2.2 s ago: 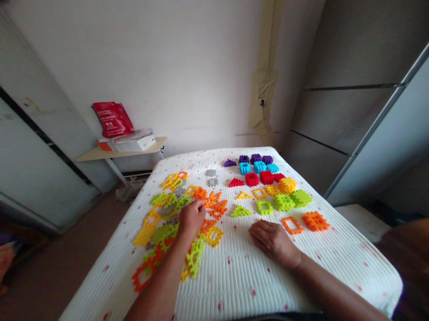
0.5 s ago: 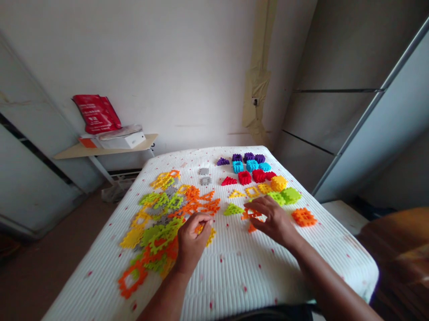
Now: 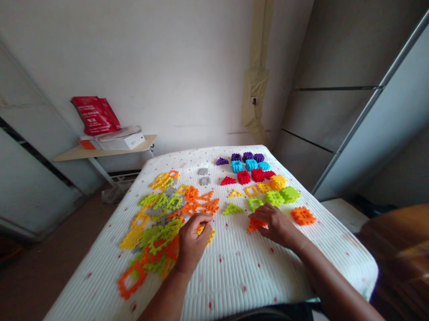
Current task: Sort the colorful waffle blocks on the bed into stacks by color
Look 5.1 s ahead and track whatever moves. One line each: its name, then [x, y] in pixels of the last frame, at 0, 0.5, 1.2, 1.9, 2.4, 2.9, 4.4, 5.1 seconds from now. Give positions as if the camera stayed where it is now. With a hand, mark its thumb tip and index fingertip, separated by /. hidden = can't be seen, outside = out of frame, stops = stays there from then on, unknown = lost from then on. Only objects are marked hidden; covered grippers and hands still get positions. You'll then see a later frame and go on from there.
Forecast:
orange triangle waffle block: [207, 195] [207, 195] [207, 197] [215, 200] [225, 215] [264, 214] [255, 222] [256, 223]
left hand: [208, 222]/[211, 223] [208, 223]/[211, 223] [198, 201]/[205, 198] [211, 209]/[211, 210] [223, 221]/[224, 226] [225, 227]/[228, 229] [248, 231]/[246, 231] [196, 196]/[187, 197]
right hand: [258, 224]/[249, 220] [256, 226]/[251, 224] [258, 219]/[255, 216] [260, 215]/[257, 215] [226, 217]/[227, 206] [263, 217]/[255, 206] [259, 225]/[254, 219] [262, 223]/[259, 221]

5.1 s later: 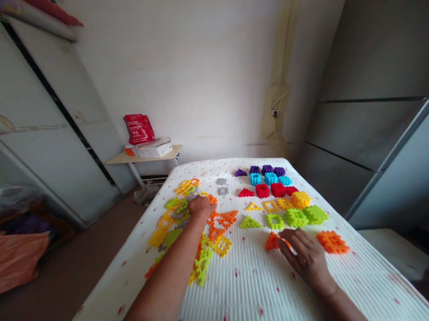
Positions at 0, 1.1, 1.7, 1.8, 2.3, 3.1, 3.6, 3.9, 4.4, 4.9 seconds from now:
orange triangle waffle block: [207, 210] [252, 254] [282, 239] [280, 239] [276, 241] [274, 241] [274, 241] [274, 241] [274, 241] hidden
orange triangle waffle block: hidden [230, 216] [230, 216] [230, 216] [230, 216] [229, 212] [223, 210] [230, 219] [239, 238] [277, 230]
left hand: [215, 204]/[206, 205] [247, 254]/[245, 247] [232, 235]/[234, 236] [232, 236]/[234, 237] [233, 236]/[235, 238] [227, 214]/[226, 217] [219, 211]/[220, 210] [223, 216]/[223, 216] [235, 231]/[237, 232] [256, 249]/[258, 239]
right hand: [282, 242]/[278, 239] [258, 256]/[249, 245] [278, 239]/[274, 232] [278, 241]/[273, 235] [275, 243]/[273, 239] [282, 243]/[277, 236] [282, 240]/[276, 236] [279, 243]/[273, 239] [248, 245]/[248, 243] [290, 235]/[288, 233]

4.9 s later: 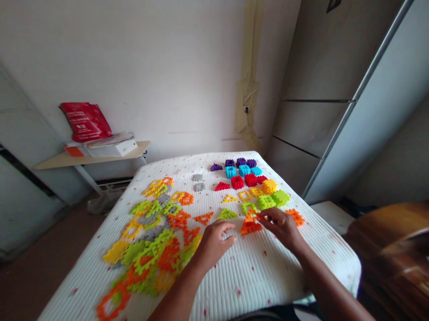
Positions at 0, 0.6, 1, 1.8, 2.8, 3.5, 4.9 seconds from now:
orange triangle waffle block: [251, 217] [249, 225] stops
orange square window waffle block: [186, 199] [186, 199] [186, 199] [186, 199] [189, 201] [194, 209] [192, 210]
left hand: [232, 238]/[234, 229] [239, 234]/[240, 237] [240, 234]/[240, 238] [240, 234]/[242, 233] [187, 208]/[186, 205] [183, 211]/[190, 212] [185, 209]/[190, 206]
right hand: [262, 219]/[260, 218] [258, 226]/[256, 227] [258, 227]/[254, 221] [258, 229]/[255, 219] [260, 228]/[255, 223] [260, 228]/[256, 224] [260, 228]/[258, 226]

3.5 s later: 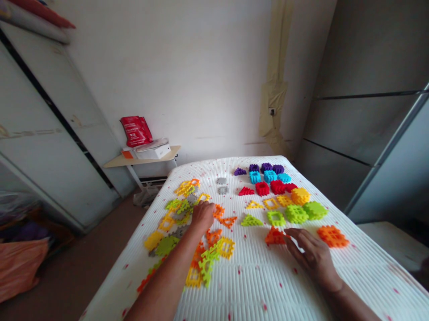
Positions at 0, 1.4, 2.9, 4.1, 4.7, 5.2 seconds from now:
orange square window waffle block: [219, 211] [217, 212] [220, 217] [244, 231] [243, 230] [245, 235]
left hand: [209, 212]/[214, 214] [210, 210]/[214, 208] [216, 212]/[213, 212] [234, 227]/[234, 220] [235, 232]/[229, 231] [238, 234]/[234, 237]
right hand: [289, 240]/[285, 236] [289, 241]/[287, 238] [289, 240]/[285, 239] [252, 243]/[248, 223] [244, 242]/[248, 224] [242, 240]/[242, 221]

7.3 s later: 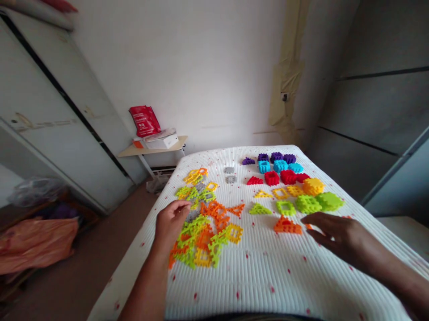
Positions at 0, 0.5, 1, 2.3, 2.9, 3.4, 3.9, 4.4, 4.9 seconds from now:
green square frame waffle block: [207, 196] [207, 196] [207, 196] [207, 196] [207, 196] [207, 196] [206, 191] [237, 189] [284, 202]
yellow square frame waffle block: [233, 234] [233, 234] [226, 225] [223, 228] stops
bunch of mixed-color waffle blocks: [194, 235] [194, 232] [198, 225] [193, 228] stops
left hand: [191, 207]/[192, 205] [193, 235]/[194, 222] [192, 225]/[194, 214] [161, 221]/[161, 215] [152, 222]/[155, 218] [151, 207]/[155, 205] [148, 209]/[152, 207] [150, 209]/[153, 207] [153, 209]/[155, 207]
right hand: [310, 230]/[300, 225] [248, 254]/[253, 263] [238, 247]/[233, 243] [229, 237]/[226, 229] [226, 238]/[226, 233] [223, 200]/[223, 194] [209, 196]/[214, 188] [242, 196]/[234, 180] [291, 211]/[278, 196]

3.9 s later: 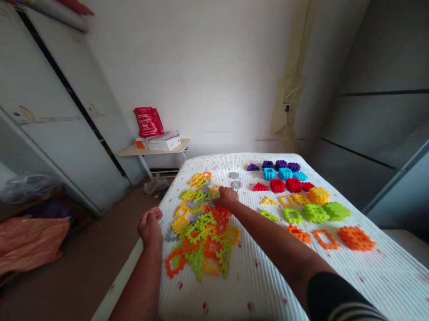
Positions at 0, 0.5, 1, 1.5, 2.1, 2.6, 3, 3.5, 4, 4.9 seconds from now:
green square frame waffle block: [213, 195] [247, 195] [293, 210] [294, 212] [294, 213] [294, 213] [294, 213] [294, 213] [294, 213] hidden
green triangle waffle block: hidden hidden hidden hidden hidden hidden hidden hidden [225, 202] [265, 213]
right hand: [215, 201]/[220, 193] [251, 202]/[243, 186] [300, 220]/[286, 204] [301, 220]/[288, 207] [230, 197]/[226, 195] [206, 200]/[207, 195] [216, 192]/[214, 191] [236, 199]/[230, 201] [228, 205]/[225, 199] [269, 219]/[261, 207]

